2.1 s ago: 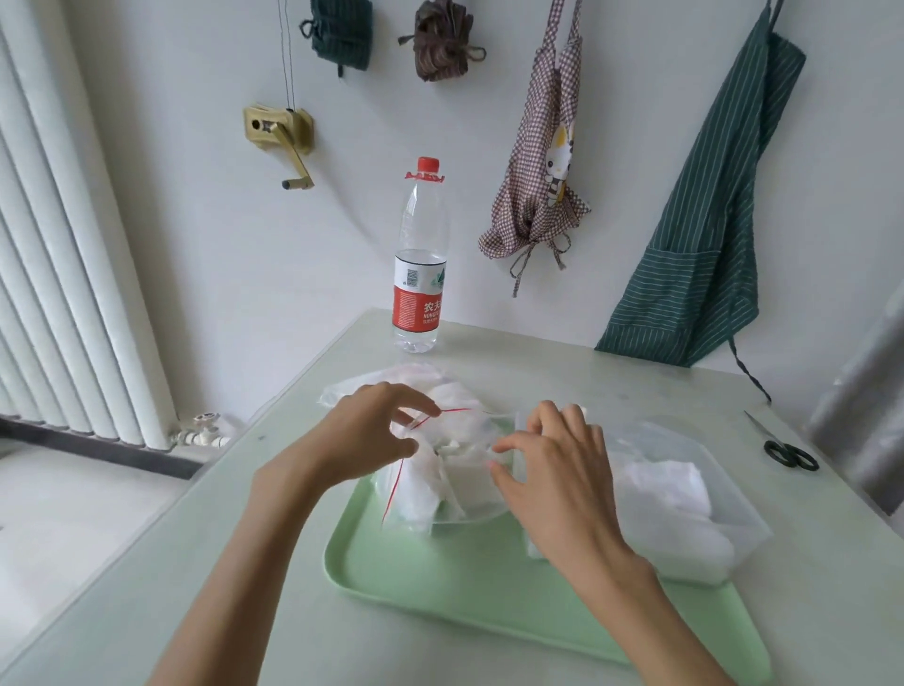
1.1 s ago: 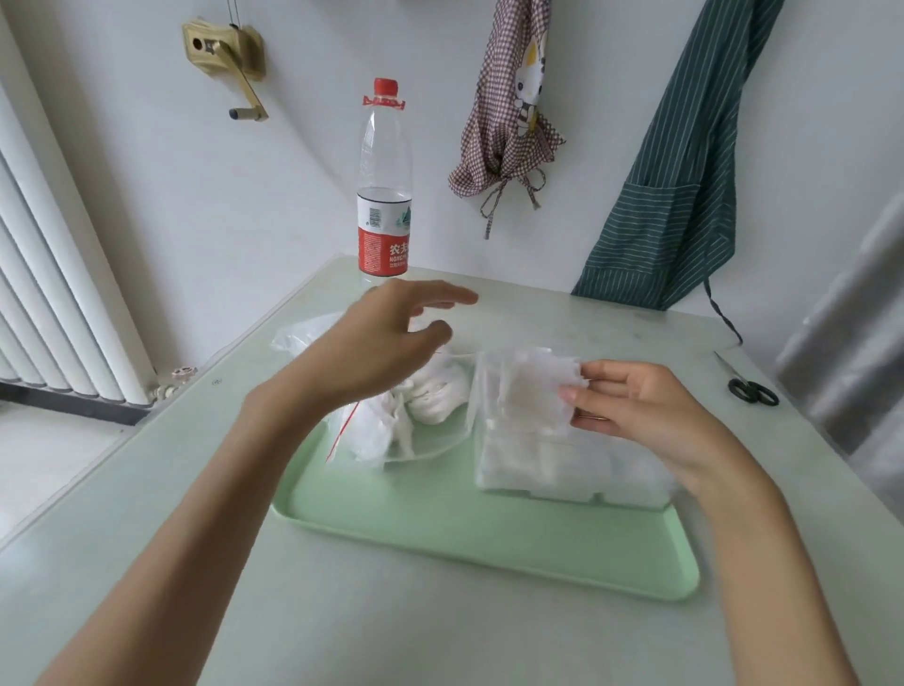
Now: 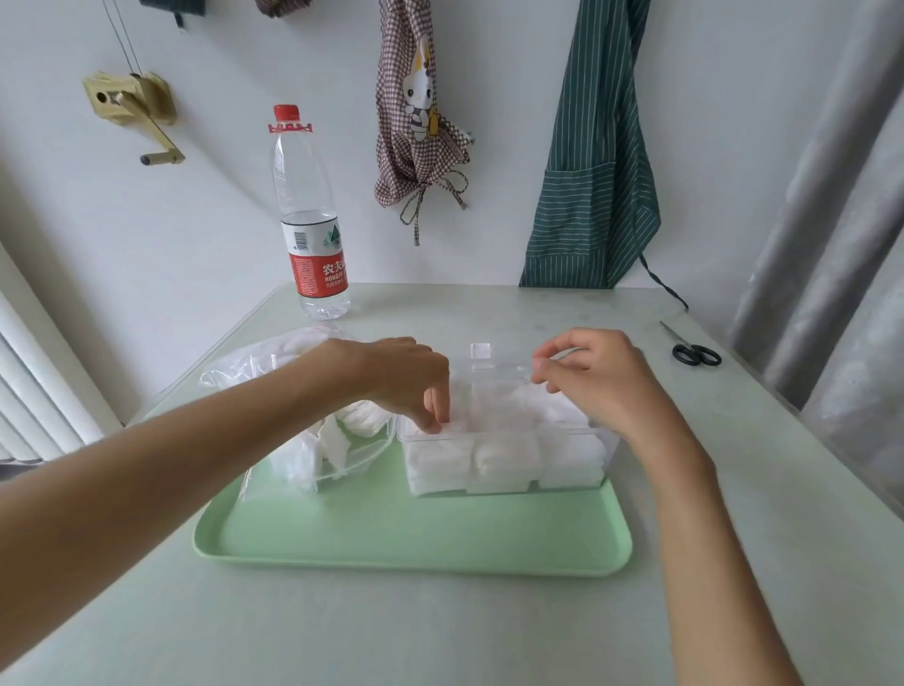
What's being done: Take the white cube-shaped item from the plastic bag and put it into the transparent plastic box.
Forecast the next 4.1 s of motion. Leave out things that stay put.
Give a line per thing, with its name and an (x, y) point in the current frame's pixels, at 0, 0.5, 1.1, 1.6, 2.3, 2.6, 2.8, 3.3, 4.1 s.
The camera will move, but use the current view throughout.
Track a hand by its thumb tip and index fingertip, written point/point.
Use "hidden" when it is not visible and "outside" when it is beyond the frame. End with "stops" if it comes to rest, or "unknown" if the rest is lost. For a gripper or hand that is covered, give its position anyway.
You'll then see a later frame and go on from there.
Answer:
white square cotton pad: (452, 413) (451, 421) (432, 399) stops
white square cotton pad: hidden hidden hidden hidden hidden (323, 417) (319, 399) (478, 350) (558, 395)
left hand: (444, 430)/(449, 420) (426, 437)/(442, 436) (423, 418)/(440, 404) (276, 398)/(265, 402) (272, 389)/(277, 408) (263, 389)/(249, 382) (282, 399)/(261, 366) (470, 340)/(471, 339) (534, 365)/(534, 367)
right hand: (533, 359)/(532, 364) (577, 389)/(573, 366) (600, 363)/(593, 358) (427, 363)/(413, 364) (306, 429)/(335, 416) (332, 417)/(339, 426) (348, 382)/(354, 393) (510, 344)/(507, 349) (602, 397)/(575, 351)

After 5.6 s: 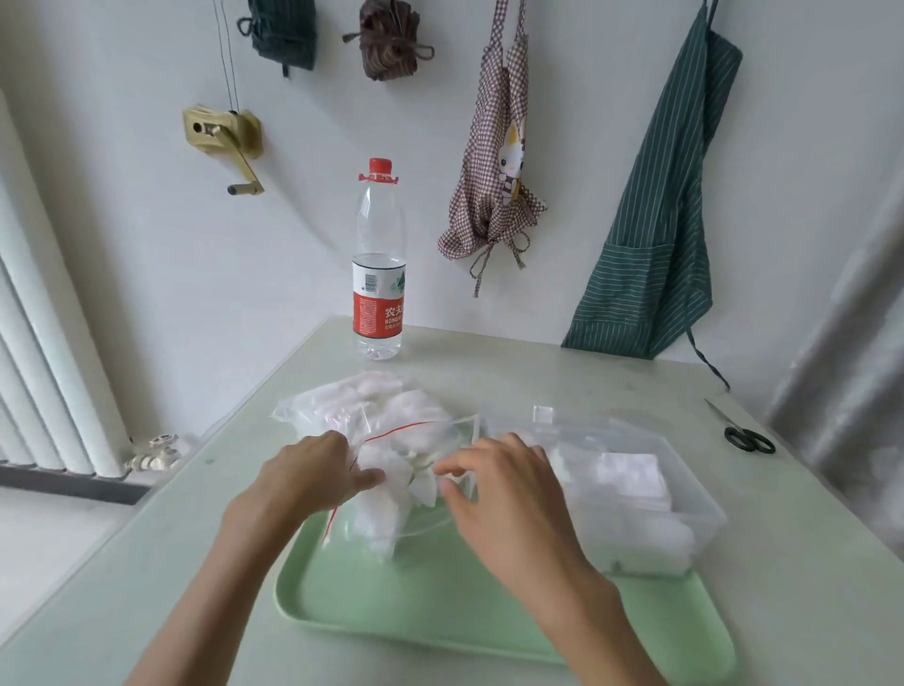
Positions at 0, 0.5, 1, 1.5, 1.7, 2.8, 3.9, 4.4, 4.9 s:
small stack of white cotton pads: (379, 495) (391, 498) (414, 463) (458, 425) (477, 410) (489, 426) (641, 472) (648, 481) (652, 482)
left hand: (384, 472)/(342, 484) (390, 462)/(374, 458) (351, 460)/(359, 443) (401, 368)/(419, 368) (448, 392)/(474, 408) (467, 386)/(492, 412) (643, 448)/(637, 437) (641, 484)/(652, 470) (648, 478)/(659, 468)
right hand: (440, 463)/(426, 460) (402, 536)/(410, 510) (415, 460)/(414, 446) (477, 422)/(460, 404) (501, 415)/(483, 389) (496, 410)/(497, 394) (687, 464)/(659, 441) (692, 467)/(664, 444) (677, 465)/(658, 451)

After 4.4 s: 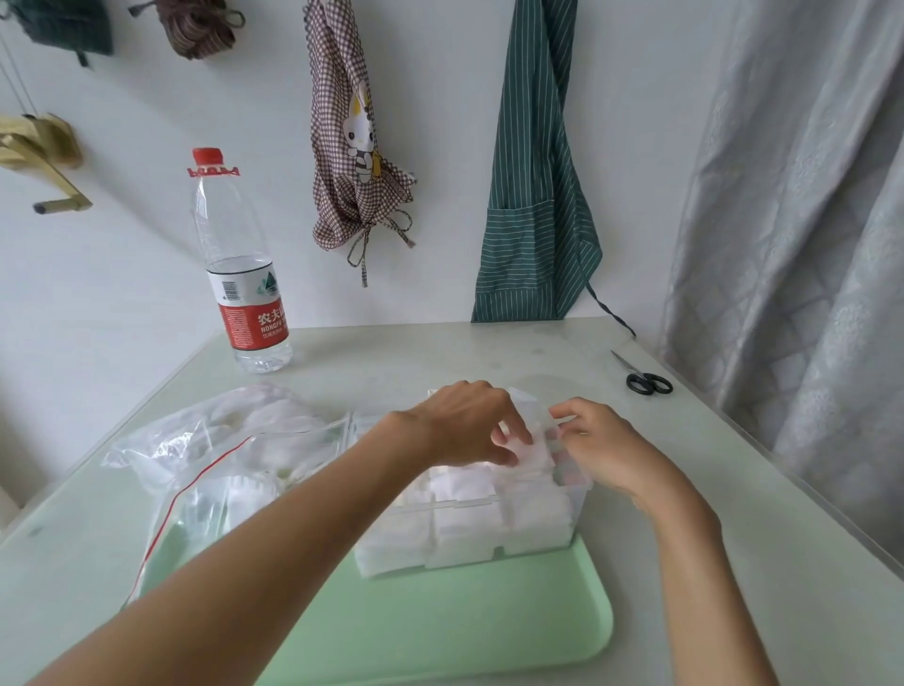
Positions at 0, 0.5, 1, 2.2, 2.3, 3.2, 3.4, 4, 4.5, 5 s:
clear zip bag with red stripe: (226, 474) (226, 474) (226, 474) (215, 479) (209, 491) (198, 485) stops
stack of white cotton pads: (251, 498) (251, 498) (251, 498) (221, 489) (218, 476) (275, 417) (288, 392) (254, 354) (263, 366) (281, 374)
thin white cotton pad: hidden hidden hidden hidden hidden hidden hidden (408, 399) (371, 458) (379, 477)
left hand: (518, 457)/(532, 439) (525, 450)/(539, 436) (233, 458)/(235, 410) (196, 455)/(179, 452) (194, 455)/(168, 436) (247, 419)/(279, 408) (259, 400)/(285, 388) (221, 359)/(243, 357) (235, 368)/(248, 359) (251, 372)/(264, 367)
right hand: (569, 429)/(545, 409) (553, 430)/(537, 418) (434, 400)/(412, 377) (226, 493)/(221, 468) (218, 469)/(217, 447) (272, 411)/(330, 443) (288, 379)/(331, 418) (431, 387)/(417, 368) (378, 438)/(379, 438) (381, 465)/(360, 462)

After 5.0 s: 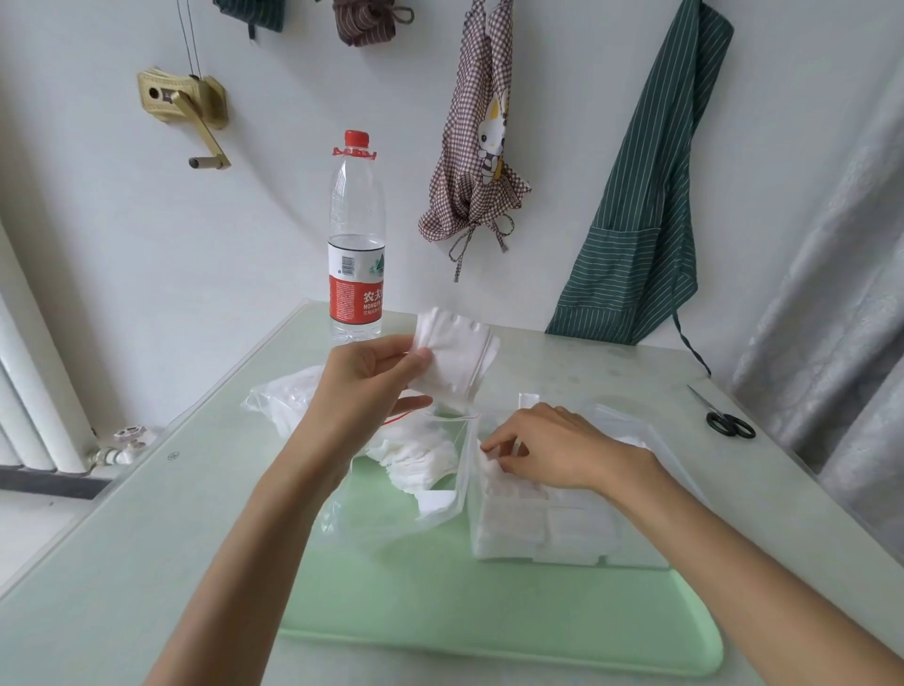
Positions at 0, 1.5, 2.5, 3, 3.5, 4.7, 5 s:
clear zip bag with red stripe: (370, 450) (370, 450) (370, 450) (370, 450) (370, 450) (349, 442) (349, 451)
stack of white cotton pads: (453, 356) (590, 374) (577, 469) (579, 482) (581, 467) (567, 462) (567, 462)
thick stack of white cotton pads: hidden hidden hidden hidden (406, 440) (399, 452) (396, 466)
left hand: (429, 350)/(447, 348) (576, 365)/(568, 350) (567, 465)/(585, 445) (566, 468)/(587, 450) (569, 451)/(583, 434) (362, 421)/(377, 390) (366, 431)/(396, 380)
right hand: (500, 456)/(474, 449) (611, 386)/(625, 377) (656, 451)/(626, 427) (619, 466)/(603, 463) (612, 471)/(608, 460) (441, 520)/(440, 491) (403, 468)/(398, 449)

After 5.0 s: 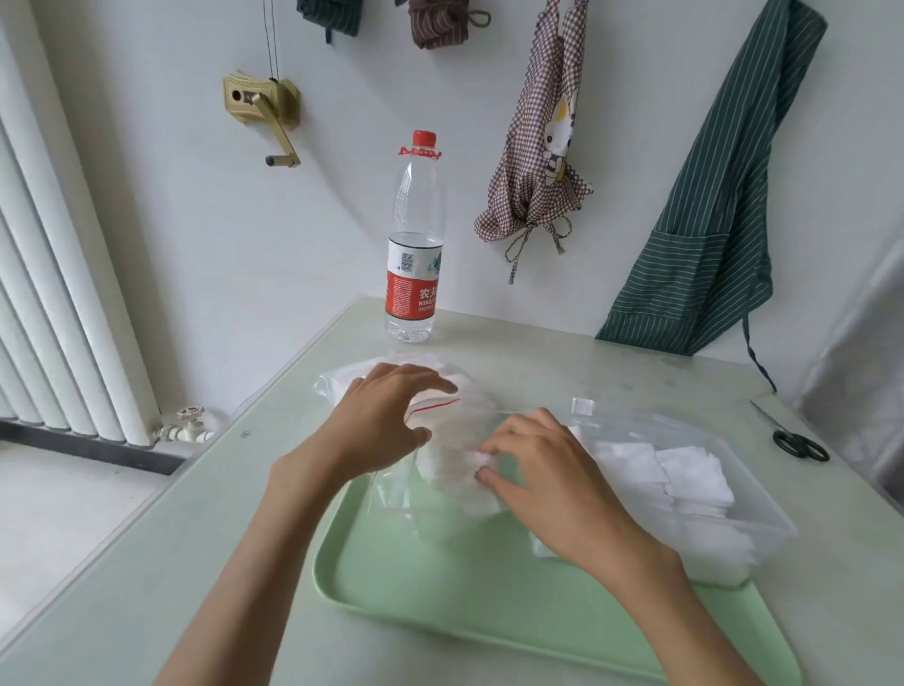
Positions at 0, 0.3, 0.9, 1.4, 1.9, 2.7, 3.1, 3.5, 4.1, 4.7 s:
clear zip bag with red stripe: (420, 441) (427, 447) (430, 461) (424, 431) stops
thick stack of white cotton pads: (459, 460) (472, 449) (479, 443) (518, 417) (565, 389) (536, 365) (532, 362) (533, 363) (549, 383) (535, 413)
thin white cotton pad: hidden hidden hidden hidden hidden (623, 408) (564, 440) (566, 456) (575, 462) (575, 462)
single curled white cotton pad: hidden hidden (512, 567) (512, 567) (512, 567) (512, 567) (512, 567) (512, 567) (512, 567) (582, 653)
left hand: (430, 424)/(460, 376) (469, 440)/(497, 387) (479, 436)/(487, 396) (529, 408)/(498, 433) (549, 410)/(561, 400) (529, 356)/(544, 358) (522, 351)/(539, 356) (522, 353)/(536, 359) (538, 373)/(556, 387) (528, 402)/(543, 403)
right hand: (468, 462)/(462, 443) (487, 448)/(481, 445) (500, 440)/(488, 413) (541, 405)/(533, 403) (564, 396)/(570, 354) (628, 407)/(620, 390) (561, 437)/(554, 424) (558, 456)/(542, 447) (635, 514)/(622, 509) (543, 606)/(555, 611)

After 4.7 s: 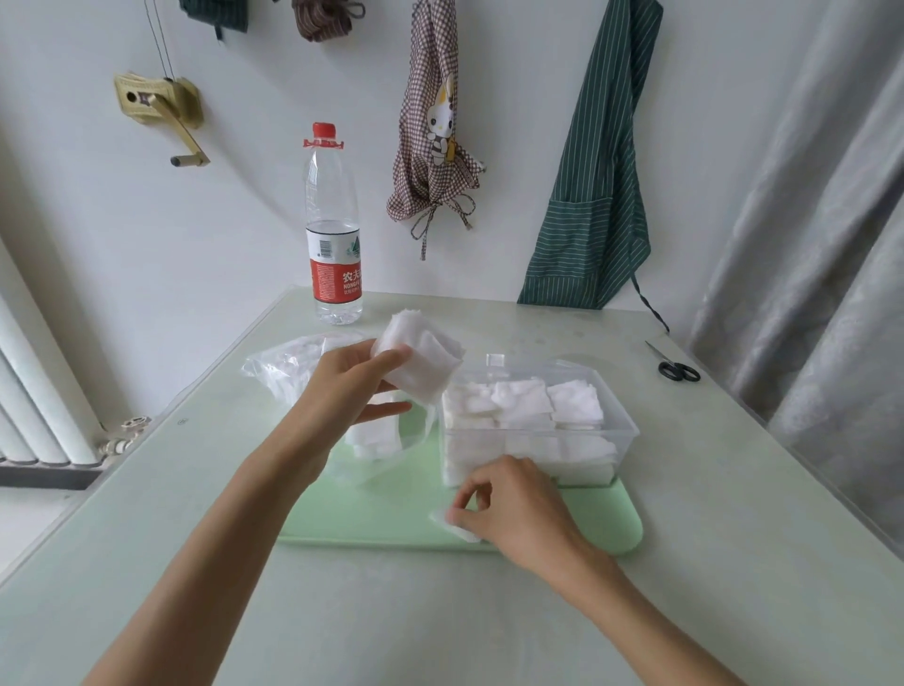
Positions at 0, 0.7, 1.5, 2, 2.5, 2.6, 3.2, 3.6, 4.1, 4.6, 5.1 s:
thick stack of white cotton pads: (420, 356) (519, 344) (515, 345) (514, 346) (545, 332) (556, 344) (581, 420) (587, 420) (582, 426) (578, 433) (578, 433)
single curled white cotton pad: (458, 525) (534, 307) hidden hidden hidden hidden hidden hidden hidden hidden hidden
left hand: (406, 346)/(423, 347) (506, 336)/(518, 337) (503, 343)/(519, 340) (508, 334)/(522, 347) (542, 316)/(536, 326) (551, 330)/(540, 339) (560, 410)/(547, 408) (575, 427)/(576, 411) (571, 434)/(574, 421) (351, 392)/(375, 377) (339, 412)/(346, 337)
right hand: (443, 508)/(454, 511) (533, 322)/(523, 318) (504, 332)/(495, 320) (514, 337)/(536, 332) (547, 332)/(552, 331) (558, 344)/(558, 341) (591, 411)/(580, 410) (596, 427)/(586, 412) (593, 430)/(588, 422) (419, 388)/(401, 379) (402, 428)/(374, 411)

